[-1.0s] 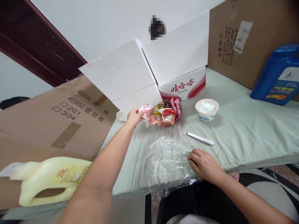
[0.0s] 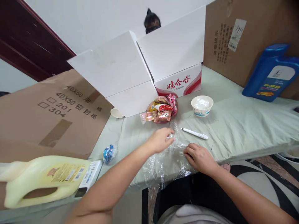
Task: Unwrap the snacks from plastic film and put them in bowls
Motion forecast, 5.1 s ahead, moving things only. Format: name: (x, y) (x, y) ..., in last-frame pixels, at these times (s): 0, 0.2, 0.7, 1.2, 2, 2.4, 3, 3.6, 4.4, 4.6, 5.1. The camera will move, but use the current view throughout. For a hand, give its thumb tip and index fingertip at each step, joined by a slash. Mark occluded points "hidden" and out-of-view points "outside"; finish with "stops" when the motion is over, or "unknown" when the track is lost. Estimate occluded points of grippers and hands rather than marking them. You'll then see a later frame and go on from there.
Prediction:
clear plastic film: (164, 156) (164, 155) (168, 153) (168, 158) (171, 158) (172, 158) (178, 153) (173, 156) (170, 152) (171, 151) (175, 149)
left hand: (170, 133)/(170, 130) (153, 141)/(152, 136) (151, 183)/(157, 181) (142, 169)/(144, 167) (148, 154)/(146, 160) (147, 152)/(145, 160) (174, 169)/(171, 151) (153, 180)/(155, 167) (147, 155)/(146, 152) (146, 153)/(143, 149) (174, 165)/(170, 149)
right hand: (186, 153)/(185, 155) (186, 153)/(185, 155) (188, 169)/(185, 158) (194, 160)/(191, 160) (190, 145)/(190, 140) (193, 145)/(195, 142) (200, 140)/(202, 137) (199, 171)/(192, 156) (191, 141)/(192, 141) (190, 143)/(191, 140) (190, 166)/(189, 144)

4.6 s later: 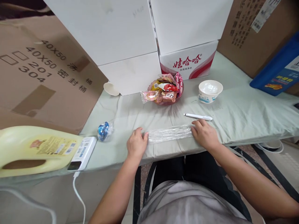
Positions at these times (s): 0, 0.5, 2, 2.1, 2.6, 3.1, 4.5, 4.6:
clear plastic film: (170, 133) (174, 132) (176, 132) (177, 132) (179, 131) (181, 137) (177, 131) (186, 122)
left hand: (145, 133)/(142, 129) (173, 146)/(170, 131) (168, 127)/(170, 126) (171, 126)/(173, 126) (172, 127)/(177, 122) (177, 133)/(182, 130) (166, 127)/(173, 125) (167, 127)/(173, 125)
right hand: (192, 126)/(192, 124) (189, 147)/(190, 128) (173, 120)/(170, 117) (174, 119)/(171, 116) (182, 152)/(177, 139) (188, 151)/(181, 151) (181, 132)/(179, 134) (189, 123)/(185, 124)

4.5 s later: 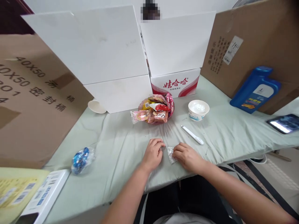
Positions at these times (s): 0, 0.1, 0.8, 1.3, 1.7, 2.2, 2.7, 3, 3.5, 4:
clear plastic film: (171, 154) (179, 143) (191, 122) (199, 110) stops
clear plastic film: (83, 160) (83, 160) (83, 160) (83, 160) (85, 155) (163, 151) (161, 152) (165, 147) (160, 145) (164, 144)
blue snack packet: (83, 157) (83, 157) (83, 157) (83, 157) (84, 153) (163, 149) (162, 149) (165, 145) (163, 143) (163, 142)
blue snack packet: (79, 162) (79, 162) (79, 162) (79, 162) (79, 157) (161, 155) (160, 157) (163, 150) (162, 148) (162, 147)
white utility knife: (192, 134) (192, 134) (192, 134) (190, 134) (189, 134) (190, 134) (173, 153) (195, 138) (201, 140) (201, 140)
left hand: (159, 149)/(166, 147) (160, 149)/(166, 147) (162, 149)/(167, 148) (153, 146)/(156, 142) (100, 155)/(89, 150) (159, 149)/(158, 144) (163, 160)/(158, 144) (165, 152)/(162, 145) (143, 143)/(143, 143) (157, 147)/(156, 144)
right hand: (176, 154)/(173, 157) (183, 144)/(179, 146) (193, 113)/(192, 114) (187, 135)/(187, 130) (190, 135)/(187, 131) (190, 135)/(187, 131) (177, 154)/(168, 152) (195, 141)/(190, 138) (173, 144)/(171, 143) (180, 144)/(183, 132)

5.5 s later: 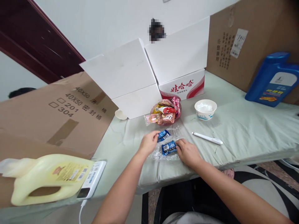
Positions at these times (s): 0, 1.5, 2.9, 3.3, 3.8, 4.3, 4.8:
clear plastic film: (167, 144) (166, 153) (172, 155) (177, 160) (182, 153) (172, 157) (174, 156)
blue snack packet: (163, 135) (161, 106) stops
blue snack packet: (169, 147) (169, 145) (151, 108) stops
left hand: (156, 135)/(160, 131) (165, 150)/(169, 141) (169, 158)/(170, 147) (169, 156)/(170, 148) (182, 159)/(181, 145) (157, 147)/(154, 139) (161, 191)/(165, 175)
right hand: (177, 146)/(176, 144) (177, 145)/(176, 146) (181, 155)/(179, 149) (189, 142)/(191, 139) (190, 126)/(187, 122) (178, 147)/(178, 134) (182, 138)/(182, 131)

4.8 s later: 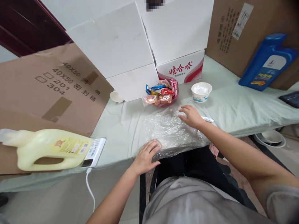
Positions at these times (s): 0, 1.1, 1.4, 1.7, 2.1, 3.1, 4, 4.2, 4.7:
clear plastic film: (170, 132) (169, 139) (168, 137) (166, 137) (166, 137) (168, 136) (163, 137) (162, 138) (167, 137)
left hand: (158, 159)/(161, 147) (148, 135)/(149, 140) (149, 136)/(149, 134) (146, 133)/(147, 135) (145, 134)/(145, 132) (173, 144)/(173, 130) (156, 156)/(155, 144) (147, 153)/(150, 152) (144, 150)/(146, 151)
right hand: (178, 116)/(178, 111) (190, 131)/(189, 127) (187, 130)/(187, 120) (186, 123)/(185, 119) (185, 124)/(184, 120) (177, 132)/(175, 123) (175, 138)/(174, 126) (176, 137)/(174, 127) (195, 142)/(190, 141)

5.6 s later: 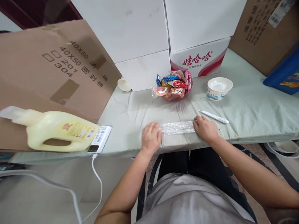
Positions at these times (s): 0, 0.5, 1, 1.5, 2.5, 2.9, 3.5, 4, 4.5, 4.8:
clear plastic film: (177, 128) (177, 128) (188, 149) (185, 131) (186, 131) (187, 130) (186, 133) (181, 127) stops
left hand: (160, 131)/(159, 123) (175, 141)/(172, 127) (192, 155)/(199, 150) (184, 128)/(183, 125) (182, 128)/(182, 115) (182, 127)/(186, 123) (183, 128)/(186, 124) (178, 126)/(182, 120) (179, 125)/(181, 124) (177, 124)/(180, 123)
right hand: (195, 121)/(196, 120) (200, 123)/(200, 125) (206, 146)/(200, 146) (197, 140)/(188, 138) (191, 143)/(189, 138) (187, 145)/(186, 136) (190, 144)/(183, 141) (184, 124)/(185, 124) (187, 120)/(189, 118) (185, 129)/(183, 127)

